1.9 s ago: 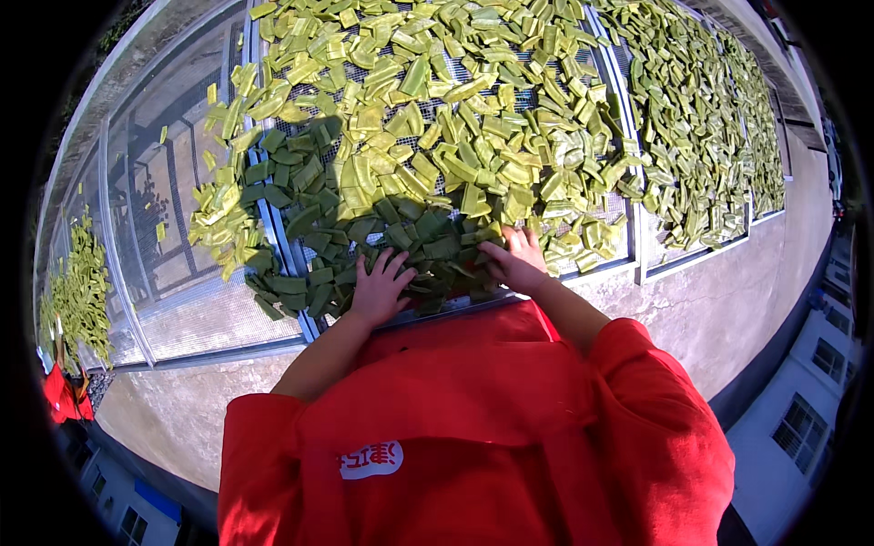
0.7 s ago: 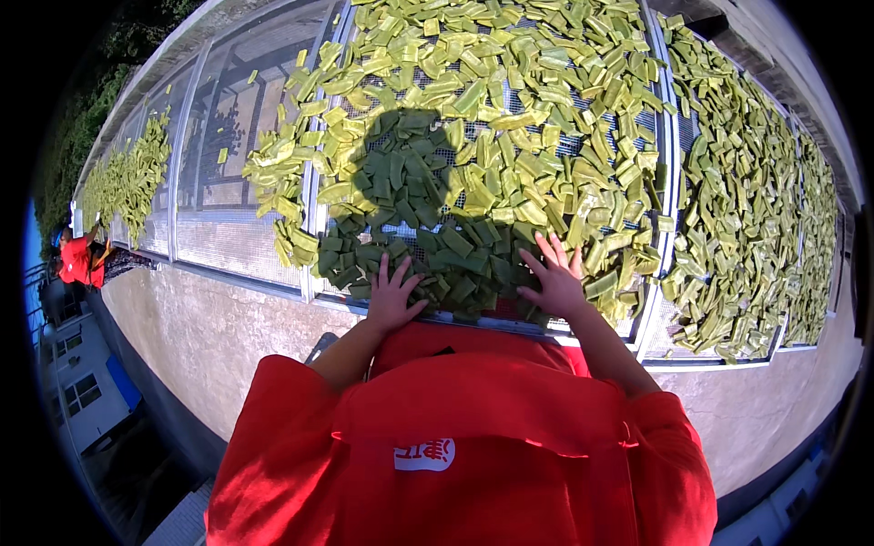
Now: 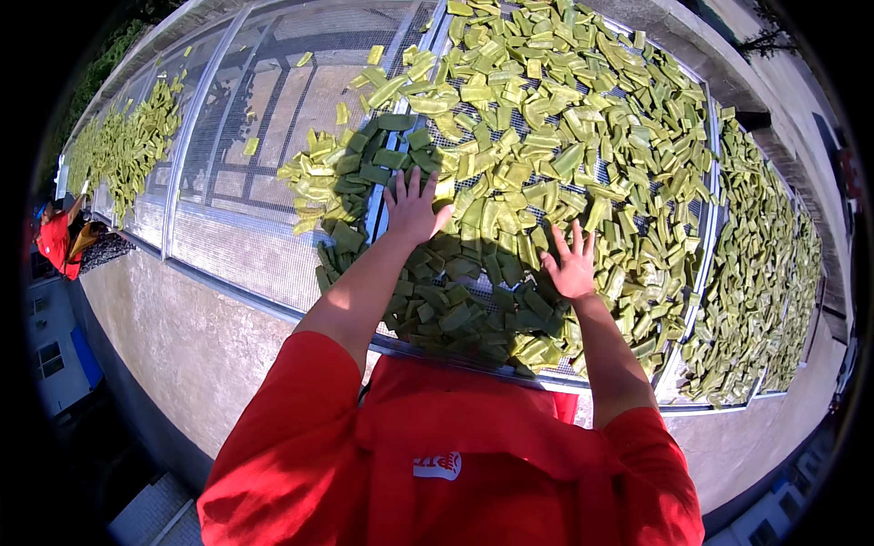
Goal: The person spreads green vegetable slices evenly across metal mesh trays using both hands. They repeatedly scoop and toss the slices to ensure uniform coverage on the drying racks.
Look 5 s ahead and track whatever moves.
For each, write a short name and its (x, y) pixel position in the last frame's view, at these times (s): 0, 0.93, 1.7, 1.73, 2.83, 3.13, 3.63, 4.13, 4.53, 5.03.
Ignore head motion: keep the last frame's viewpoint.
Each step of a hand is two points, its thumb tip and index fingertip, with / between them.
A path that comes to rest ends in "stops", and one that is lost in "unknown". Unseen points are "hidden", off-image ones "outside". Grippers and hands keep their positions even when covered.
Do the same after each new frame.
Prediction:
green vegetable slices: (519, 191) (567, 206) (571, 225) (573, 227) (599, 213) (599, 213) (599, 213) (599, 213) (599, 213) (627, 191)
green vegetable slices: (737, 273) (737, 273) (737, 273) (737, 273) (731, 277) (729, 272) (737, 293) (738, 308) (710, 285) (720, 272)
left hand: (451, 210)/(432, 172) (415, 350)/(420, 319) (381, 385)/(375, 368) (383, 381)/(378, 365) (436, 446)/(425, 436) (436, 453)/(424, 443) (443, 442)/(434, 430) (486, 422)/(480, 409) (563, 416)/(558, 401) (656, 311)/(658, 271)
right hand: (544, 256)/(554, 225) (634, 309)/(640, 299) (606, 348)/(624, 323) (608, 351)/(625, 326) (699, 246)/(706, 242) (706, 227)/(720, 220) (673, 355)/(684, 338) (668, 376)/(683, 358) (728, 369)/(741, 361) (761, 322)/(767, 320)

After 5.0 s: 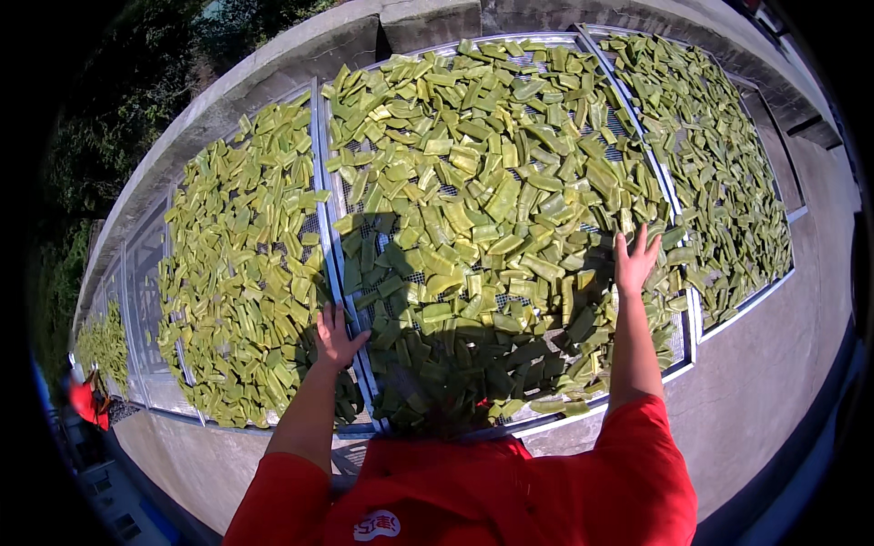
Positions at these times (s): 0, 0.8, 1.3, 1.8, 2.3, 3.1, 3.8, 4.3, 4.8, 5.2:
green vegetable slices: (246, 273) (248, 289) (232, 312) (208, 350) (199, 327) (169, 305) stops
green vegetable slices: (492, 225) (459, 193) (451, 235) (462, 235) (462, 235) hidden hidden hidden hidden hidden
green vegetable slices: (109, 344) (109, 344) (109, 344) (109, 344) (109, 344) (109, 344) (109, 344) (115, 363) (118, 362) (125, 357)
left hand: (366, 339)/(336, 304) (388, 333)/(360, 308) (340, 303)/(330, 281) (238, 456)/(242, 444) (222, 512)/(226, 509) (207, 505)/(213, 505) (144, 440)/(150, 441) (127, 393)/(133, 396) (122, 385)/(126, 385) (132, 388)/(124, 377)
right hand: (606, 240)/(625, 226) (379, 168)/(375, 142) (411, 310)/(409, 278) (288, 412)/(278, 389) (201, 375)/(193, 352) (190, 373)/(194, 352) (158, 351)/(164, 340) (144, 373)/(149, 366) (137, 377)/(138, 366) (135, 382)/(128, 370)

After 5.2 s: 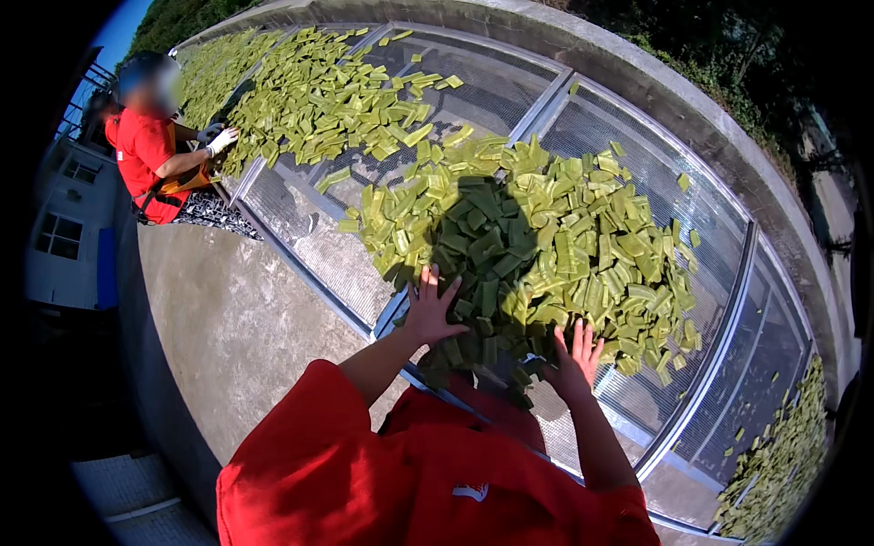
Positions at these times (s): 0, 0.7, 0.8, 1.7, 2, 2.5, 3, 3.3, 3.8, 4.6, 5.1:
green vegetable slices: (533, 259) (477, 205) (482, 216) (590, 279) (605, 292) (616, 289) (618, 270) (615, 260) (598, 234) (605, 254) (611, 238)
left hand: (466, 325)/(455, 273) (387, 170)/(371, 159) (358, 160)/(335, 148) (606, 339)/(605, 305) (540, 360)/(561, 311) (612, 304)/(621, 271) (577, 210)/(583, 169) (556, 203)/(555, 178) (559, 209)/(560, 183) (549, 205)/(553, 180) (561, 207)/(560, 182)
right hand: (547, 364)/(560, 327) (436, 143)/(439, 118) (439, 148)/(435, 124) (636, 323)/(646, 307) (585, 414)/(627, 396) (637, 315)/(655, 310) (688, 248)/(710, 239) (649, 236)/(667, 202) (585, 130)/(595, 118) (714, 206)/(727, 208) (588, 201)/(588, 173)

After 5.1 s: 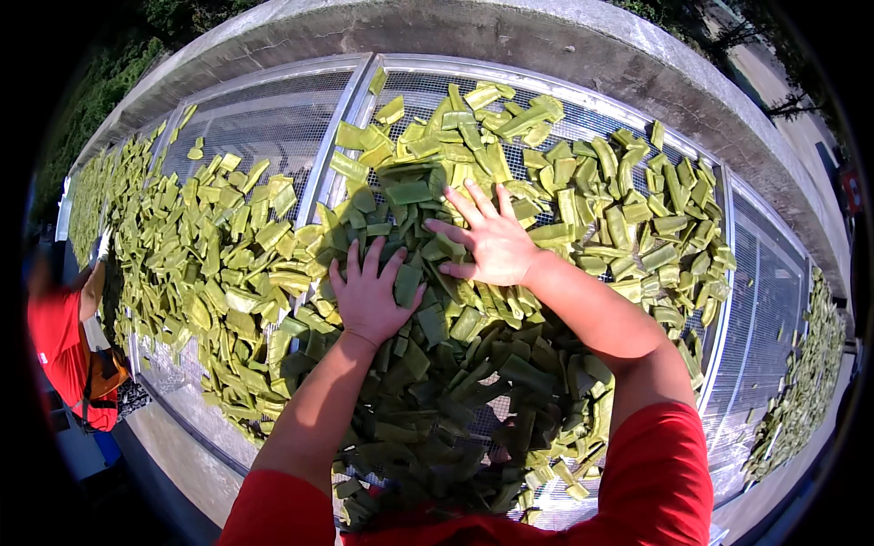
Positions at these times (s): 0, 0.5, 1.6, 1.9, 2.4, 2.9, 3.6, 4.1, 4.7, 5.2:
green vegetable slices: (512, 287) (497, 297) (530, 424) (513, 422) (496, 411) (437, 362) (466, 342) (484, 299) (493, 313) (466, 390)
green vegetable slices: (218, 280) (218, 280) (218, 280) (218, 280) (230, 296) (248, 270) (211, 287) (221, 274) (211, 269) (208, 290)
left hand: (415, 287)/(400, 252) (420, 288)/(404, 250) (490, 525)/(516, 512) (425, 522)/(442, 514) (329, 422)/(304, 391) (222, 337)/(203, 313) (313, 358)/(296, 319) (304, 355)/(296, 327) (298, 353)/(291, 326) (315, 346)/(302, 312)
right hand: (449, 269)/(438, 217) (427, 198)/(433, 142) (560, 519)/(573, 496) (516, 536)/(512, 518) (446, 522)/(435, 498) (386, 285)/(394, 234) (392, 289)/(389, 249) (378, 164)/(395, 124) (560, 143)/(593, 131) (397, 347)/(411, 298)

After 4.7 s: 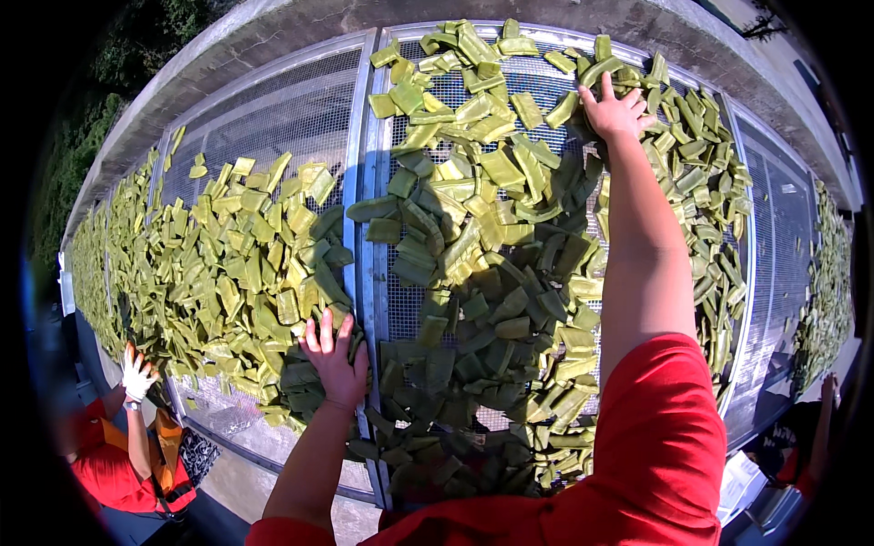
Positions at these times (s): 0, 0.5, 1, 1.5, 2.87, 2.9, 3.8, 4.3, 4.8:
green vegetable slices: (546, 259) (547, 327) (571, 390) (619, 378) (574, 262) (579, 258) (559, 257) (526, 361) (375, 152)
green vegetable slices: (246, 280) (249, 306) (251, 311) (251, 311) (251, 311) (251, 311) (246, 314) (238, 333) (225, 312)
left hand: (362, 343)/(350, 316) (381, 330)/(361, 297) (481, 481)/(489, 454) (550, 460)/(566, 430) (523, 229)/(494, 186) (508, 222)/(472, 187) (281, 293)/(252, 265) (311, 413)/(298, 392) (278, 344)/(253, 314)
right hand: (579, 88)/(605, 74) (473, 308)/(477, 256) (562, 443)/(573, 410) (573, 458)/(589, 424) (655, 326)/(669, 304) (656, 325)/(669, 304) (629, 387)/(652, 360) (414, 457)/(413, 426) (306, 375)/(300, 335)

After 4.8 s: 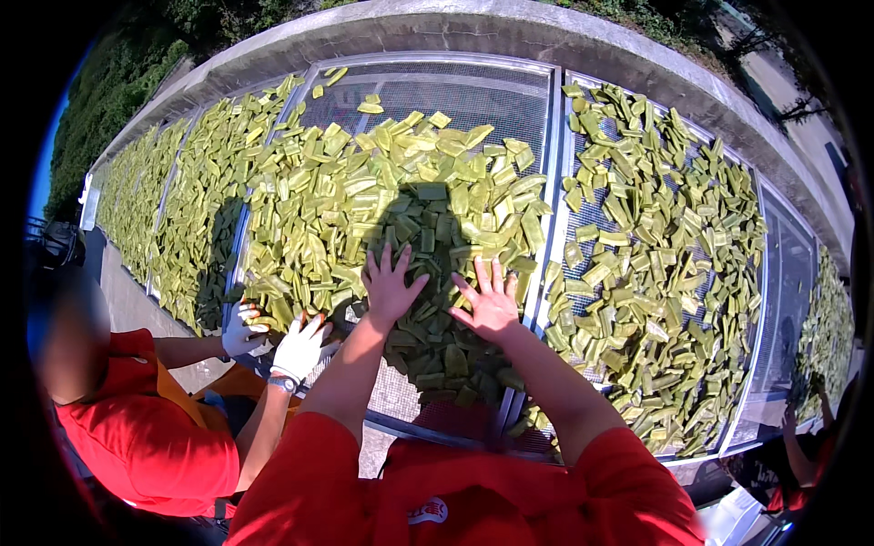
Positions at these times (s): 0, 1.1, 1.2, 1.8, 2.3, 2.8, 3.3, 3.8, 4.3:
green vegetable slices: (396, 232) (433, 168) (432, 168) (431, 171) (421, 186) (422, 219) (398, 268) (385, 265) (383, 272)
left hand: (428, 281)/(411, 247) (445, 109)/(434, 86) (418, 97)/(407, 81) (412, 90)/(400, 77) (362, 129)/(336, 117) (409, 158)/(391, 139) (440, 351)/(438, 318) (400, 370)/(395, 334) (393, 335)/(381, 315)
right hand: (452, 314)/(458, 276) (498, 108)/(494, 85) (507, 114)/(503, 90) (526, 140)/(527, 111) (526, 138)/(527, 109) (525, 138)/(529, 109) (456, 334)/(459, 288) (462, 394)/(455, 356) (430, 385)/(426, 342)

